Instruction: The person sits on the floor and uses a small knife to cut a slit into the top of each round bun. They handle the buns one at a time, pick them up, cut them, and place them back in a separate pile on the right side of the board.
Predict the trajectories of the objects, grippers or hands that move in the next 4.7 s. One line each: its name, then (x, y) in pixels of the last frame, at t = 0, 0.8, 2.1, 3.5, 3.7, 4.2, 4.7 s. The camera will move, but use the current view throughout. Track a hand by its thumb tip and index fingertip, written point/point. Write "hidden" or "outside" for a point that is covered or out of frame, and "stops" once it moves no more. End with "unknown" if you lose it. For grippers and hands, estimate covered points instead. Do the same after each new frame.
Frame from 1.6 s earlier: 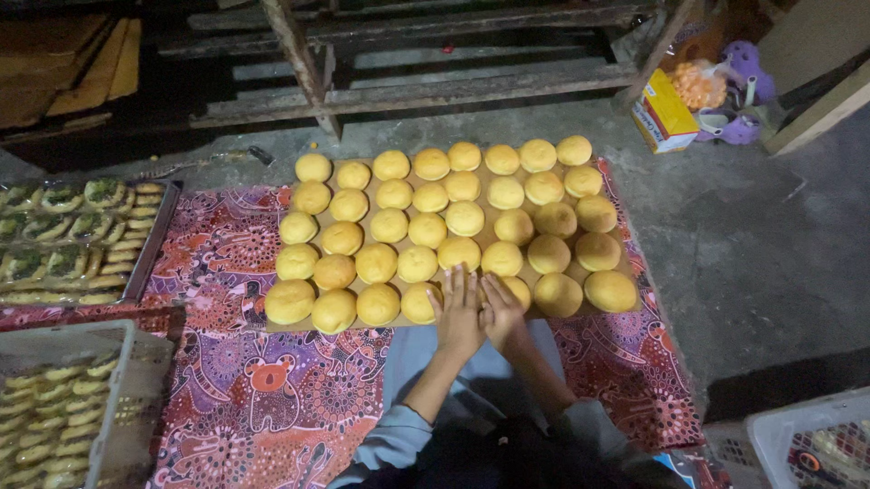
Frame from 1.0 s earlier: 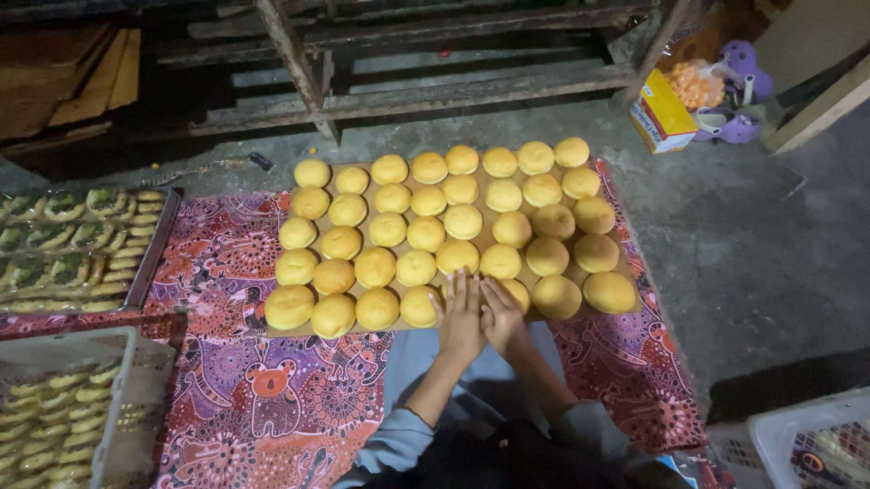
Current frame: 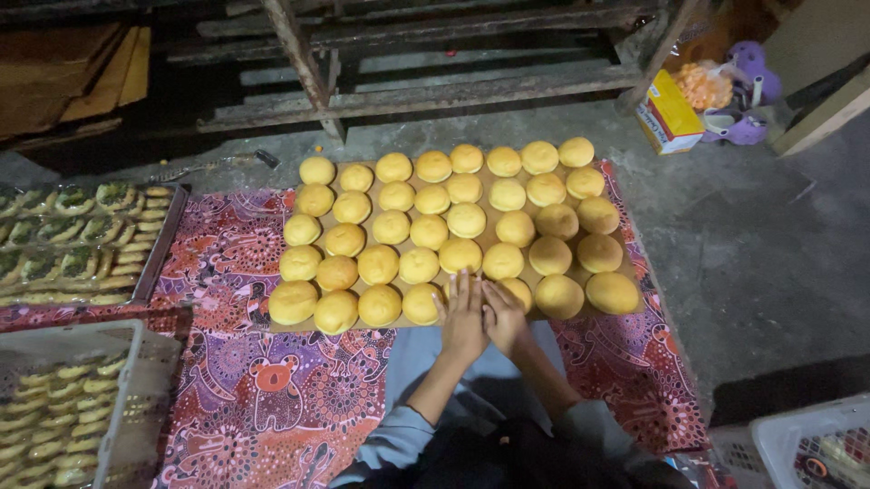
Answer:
small metal knife: hidden hidden (538, 212) (510, 331) (513, 334) (534, 337) (605, 340)
round golden bun: (613, 292) (613, 292) (505, 225) (484, 335) (488, 345) (497, 346) (517, 341)
left hand: (487, 310)/(476, 275) (499, 315)/(490, 281) (492, 225)/(490, 208) (490, 332)/(483, 302) (493, 328)/(495, 308) (501, 325)/(506, 314) (510, 318)/(518, 311)
right hand: (488, 307)/(486, 283) (499, 312)/(498, 289) (563, 213)/(554, 221) (517, 314)/(520, 316) (517, 323)/(517, 320) (516, 326)/(517, 330) (532, 314)/(538, 324)

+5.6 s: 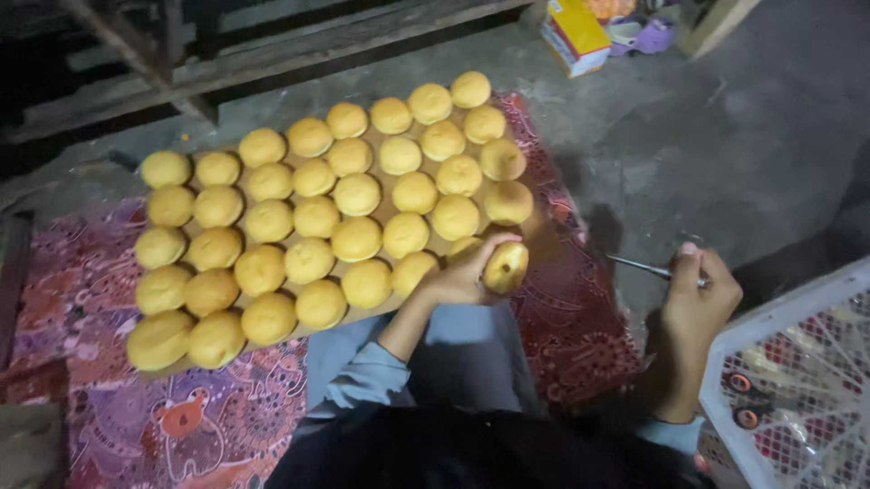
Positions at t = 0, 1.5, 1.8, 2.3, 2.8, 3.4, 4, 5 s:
small metal knife: (650, 269) (542, 222) (484, 260) (448, 281) (471, 286) (483, 278) hidden (598, 235)
round golden bun: (504, 268) (522, 239) stops
round golden bun: (508, 202) (447, 240) (436, 254) (405, 272) (428, 290) (447, 287) (475, 268) (519, 206)
left hand: (507, 302)/(519, 238) (432, 228)/(428, 216) (412, 242)/(423, 225) (403, 263)/(400, 239) (431, 273)/(430, 253) (443, 265)/(447, 251) (499, 295)/(479, 235) (516, 165)/(493, 146)
right hand: (685, 247)/(671, 266) (548, 243)/(552, 235) (509, 268)/(507, 266) (471, 274)/(475, 282) (466, 264)/(471, 276) (467, 256)/(473, 268) (497, 250)/(503, 253) (617, 243)/(623, 244)

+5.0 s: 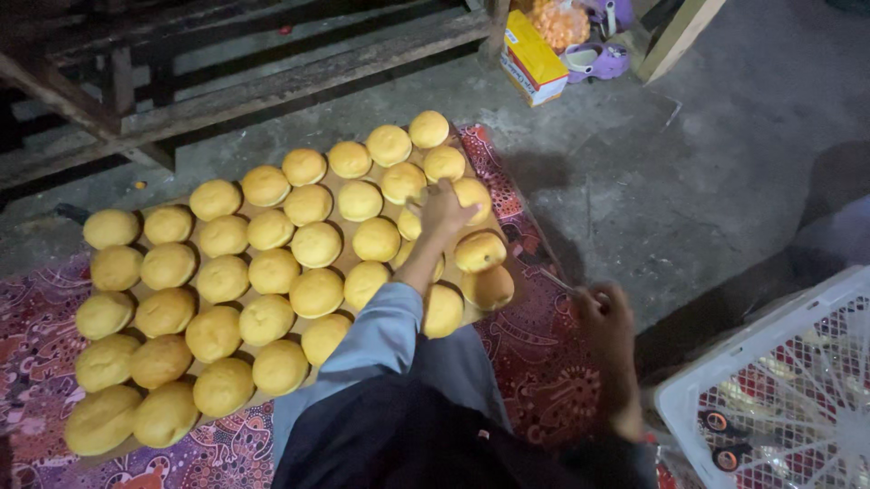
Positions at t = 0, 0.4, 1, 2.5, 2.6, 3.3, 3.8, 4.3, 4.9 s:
small metal knife: (560, 283) (465, 275) (363, 334) (405, 320) (408, 316) (582, 300) (580, 319) (563, 285) (426, 298)
round golden bun: (470, 201) (408, 265) (323, 335) (370, 345) (374, 337) (447, 248) (478, 223) stops
round golden bun: (444, 164) (444, 164) (444, 164) (444, 164) (444, 164) (444, 164) (444, 164) (461, 173) (383, 283)
left hand: (476, 208)/(452, 189) (396, 266)/(391, 246) (306, 321)/(314, 298) (355, 319)/(365, 306) (360, 316)/(367, 302) (448, 277)/(452, 225) (465, 235)/(486, 206) (465, 182)/(444, 159) (362, 268)/(366, 256)
right hand: (579, 291)/(585, 291) (487, 280)/(489, 275) (377, 327)/(387, 334) (385, 310)/(389, 317) (388, 301)/(392, 304) (611, 274)/(604, 291) (602, 297)/(606, 307) (571, 299)/(559, 308) (437, 304)/(441, 297)

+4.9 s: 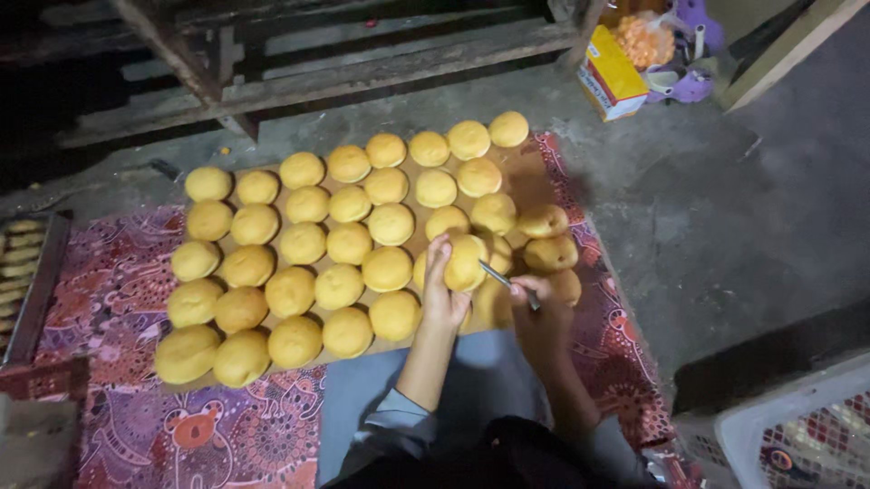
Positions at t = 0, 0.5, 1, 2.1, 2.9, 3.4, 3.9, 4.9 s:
small metal knife: (503, 281) (476, 305) (509, 307) (531, 296) (648, 287) (640, 289) (571, 280) (439, 342)
round golden bun: (462, 262) (447, 286) (472, 302) (496, 297) (543, 191) stops
round golden bun: (508, 129) (508, 129) (508, 129) (508, 129) (508, 129) (515, 128) (513, 178) (414, 343)
left hand: (443, 246)/(446, 236) (450, 272)/(450, 255) (466, 280)/(468, 266) (497, 279)/(498, 268) (530, 208)/(552, 182) (511, 130)/(493, 119) (497, 176)/(501, 160) (422, 319)/(425, 301)
right hand: (514, 288)/(518, 282) (488, 303)/(494, 312) (509, 289)/(510, 293) (518, 277)/(522, 286) (686, 275)/(678, 286) (655, 296)/(648, 306) (582, 284)/(581, 279) (442, 323)/(453, 332)

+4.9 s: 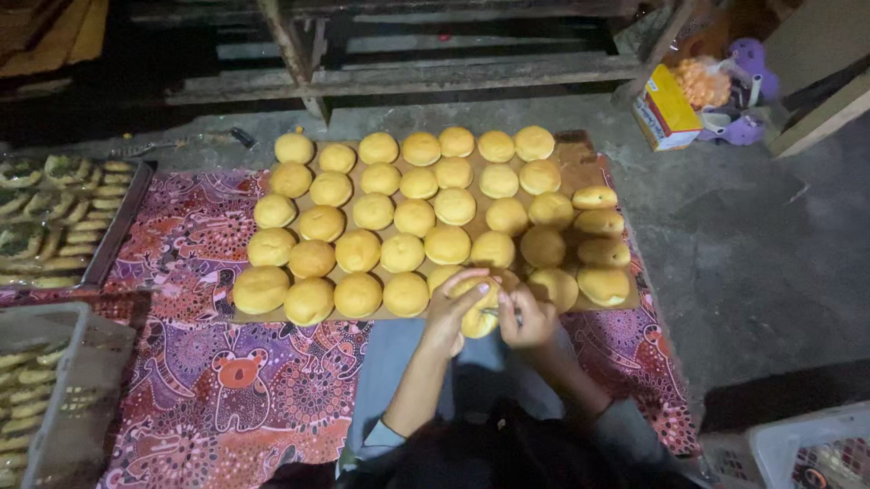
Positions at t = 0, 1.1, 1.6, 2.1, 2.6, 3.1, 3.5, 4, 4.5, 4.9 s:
small metal knife: (496, 311) (517, 315) (538, 305) hidden hidden hidden (674, 286) (656, 270) (660, 237) (668, 283)
round golden bun: (476, 307) (489, 320) (506, 312) (595, 197) (595, 180) (588, 180) (601, 172) (597, 174) (587, 181) (587, 181)
left hand: (486, 287)/(488, 273) (492, 288)/(501, 282) (503, 285)/(510, 281) (587, 224)/(610, 186) (581, 184)/(602, 177) (581, 192)/(590, 177) (575, 209)/(617, 186) (579, 211)/(615, 190) (571, 203)/(607, 173) (559, 290)/(541, 268)
right hand: (501, 295)/(510, 304) (502, 301)/(503, 311) (526, 285)/(529, 294) (700, 286)/(695, 294) (656, 335)/(656, 349) (659, 337)/(658, 351) (627, 312)/(651, 302) (594, 293)/(637, 277) (603, 272)/(641, 250) (663, 306)/(663, 299)

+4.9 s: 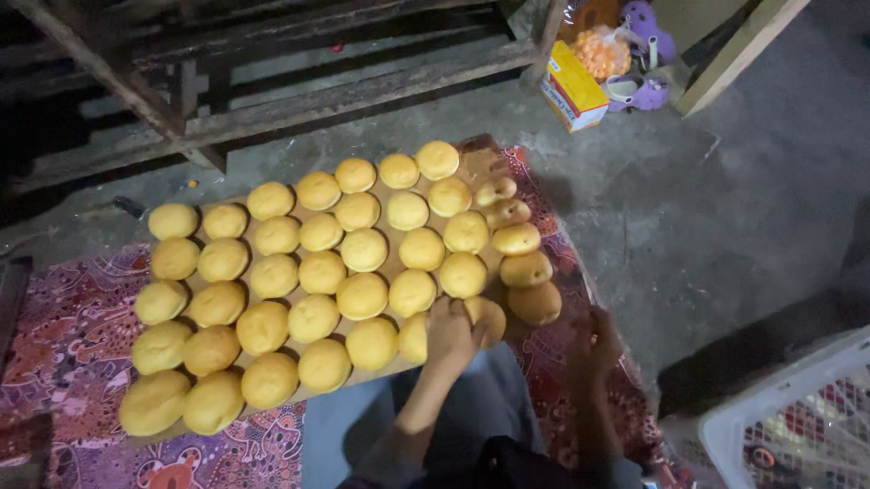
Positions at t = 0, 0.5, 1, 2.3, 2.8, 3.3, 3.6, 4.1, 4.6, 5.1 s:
small metal knife: (590, 289) (499, 336) (452, 361) (467, 367) (471, 375) (470, 374) (461, 380) (465, 380) (461, 370) (454, 367)
round golden bun: (483, 322) (451, 314) (407, 334) (426, 375) (431, 392) (434, 382) (428, 388) (431, 381) (425, 385) (417, 384)
left hand: (485, 319)/(461, 300) (433, 309)/(432, 289) (371, 325)/(389, 310) (418, 359)/(420, 348) (429, 369)/(434, 353) (426, 359)/(426, 342) (427, 365)/(426, 350) (414, 358)/(423, 346) (413, 357)/(420, 346) (405, 357)/(413, 346)
right hand: (589, 315)/(588, 307) (525, 350)/(523, 346) (460, 371)/(467, 365) (470, 357)/(473, 352) (453, 356)/(459, 370) (451, 353)/(455, 363) (438, 369)/(439, 371) (448, 363)/(448, 368) (438, 359)/(438, 364) (430, 355)/(428, 365)

